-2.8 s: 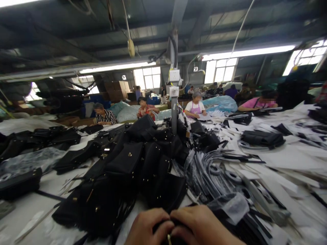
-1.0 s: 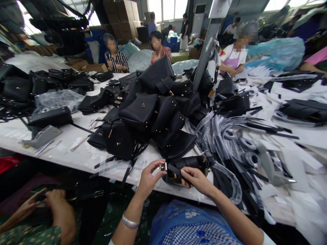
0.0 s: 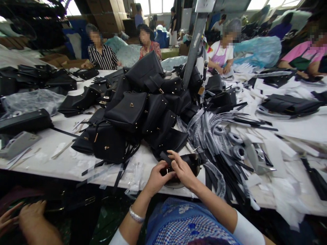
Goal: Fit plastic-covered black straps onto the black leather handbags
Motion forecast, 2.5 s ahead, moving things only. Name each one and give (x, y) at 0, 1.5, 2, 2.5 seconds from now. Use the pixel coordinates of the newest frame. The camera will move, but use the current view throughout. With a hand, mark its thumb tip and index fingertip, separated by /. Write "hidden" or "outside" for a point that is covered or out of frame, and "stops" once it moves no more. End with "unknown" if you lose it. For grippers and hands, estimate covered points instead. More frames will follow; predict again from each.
black leather handbag with gold buckle: (183, 169) (176, 175) stops
plastic-covered black strap: (216, 176) (193, 172) (188, 170) (203, 167)
left hand: (174, 171)/(173, 163) (183, 169)/(184, 165) stops
right hand: (171, 161)/(168, 153) (214, 155)/(214, 158) (194, 165)/(189, 164) (192, 166)/(187, 164)

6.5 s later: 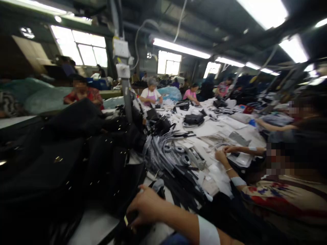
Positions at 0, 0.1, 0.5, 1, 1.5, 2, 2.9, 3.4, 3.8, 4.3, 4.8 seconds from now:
black leather handbag with gold buckle: (134, 221) (134, 228) (125, 227) (128, 224) (132, 221) (132, 219) (133, 232) (132, 233) (130, 233) (130, 231) (125, 224)
plastic-covered black strap: (157, 186) (104, 241) outside (130, 211) (134, 205) (145, 191) (127, 230) (148, 194) (147, 193) (149, 192) (123, 206)
right hand: (133, 226)/(128, 217) (132, 226)/(128, 214) (125, 229)/(113, 211) (128, 172)/(130, 176) (129, 185)/(134, 188) (147, 161)/(149, 164) (130, 221)/(137, 223) (121, 231)/(133, 226) (122, 224)/(133, 220) (130, 228)/(128, 223) (127, 214)/(123, 208)

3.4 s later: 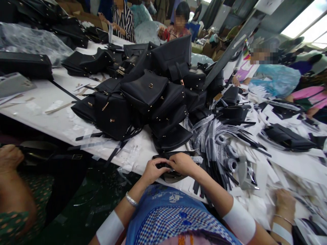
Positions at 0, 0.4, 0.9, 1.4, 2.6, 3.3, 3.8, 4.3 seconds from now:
black leather handbag with gold buckle: (171, 169) (171, 168) (170, 166) (174, 161) (190, 171) (196, 173) (196, 168) (197, 168)
plastic-covered black strap: (196, 160) (196, 159) (197, 160) (176, 150) (215, 153) (216, 158) (211, 149) (209, 150)
left hand: (169, 169)/(170, 162) (169, 167)/(169, 160) (159, 161)/(158, 154) (159, 159)/(161, 151) (187, 166)/(186, 164) (192, 163)/(189, 164) (189, 157)/(187, 156) (200, 150)/(196, 157)
right hand: (167, 161)/(172, 166) (169, 159)/(174, 163) (171, 165)/(170, 161) (181, 159)/(179, 152) (203, 149)/(193, 148) (213, 155)/(196, 151) (191, 162)/(185, 152) (183, 162)/(177, 163)

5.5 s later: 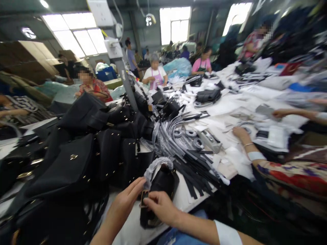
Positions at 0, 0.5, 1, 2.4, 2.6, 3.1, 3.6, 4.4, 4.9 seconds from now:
black leather handbag with gold buckle: (160, 194) (164, 186) (159, 192) (145, 213) (134, 220) (103, 237) outside (147, 201) (149, 195)
plastic-covered black strap: (157, 164) (155, 164) (154, 165) (138, 180) (128, 190) (78, 211) outside (157, 223) (160, 208)
right hand: (143, 200)/(144, 209) (144, 200)/(145, 207) (145, 201)/(144, 188) (131, 197)/(136, 197) (120, 217)/(134, 215) outside/(98, 241) outside (167, 179)/(164, 182) (174, 176)/(172, 181)

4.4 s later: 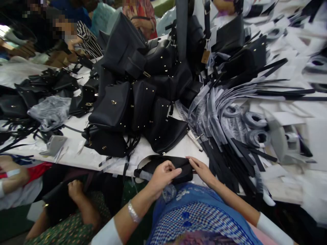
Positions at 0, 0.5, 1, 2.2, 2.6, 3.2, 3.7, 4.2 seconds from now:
black leather handbag with gold buckle: (165, 169) (168, 164) (171, 167) (172, 170) (169, 170) (167, 170) stops
plastic-covered black strap: (168, 192) (174, 180) (179, 184) (183, 182) (190, 179) (184, 180) (182, 180) (181, 180)
small white hand tool: (195, 140) (195, 140) (195, 140) (195, 140) (193, 136) (202, 177) (199, 182) (196, 179)
left hand: (182, 169)/(174, 172) (188, 164)/(184, 163) (187, 179)/(183, 175) (187, 181)/(182, 180) (187, 179)/(182, 179) (186, 180)/(181, 181) (185, 182)/(181, 182) (183, 181)/(181, 183)
right hand: (190, 160)/(186, 158) (200, 162)/(195, 164) (192, 183)/(190, 180) (196, 150)/(196, 148) (195, 144)/(196, 140) (194, 179)/(193, 181) (192, 184)/(191, 186) (189, 181)/(188, 183)

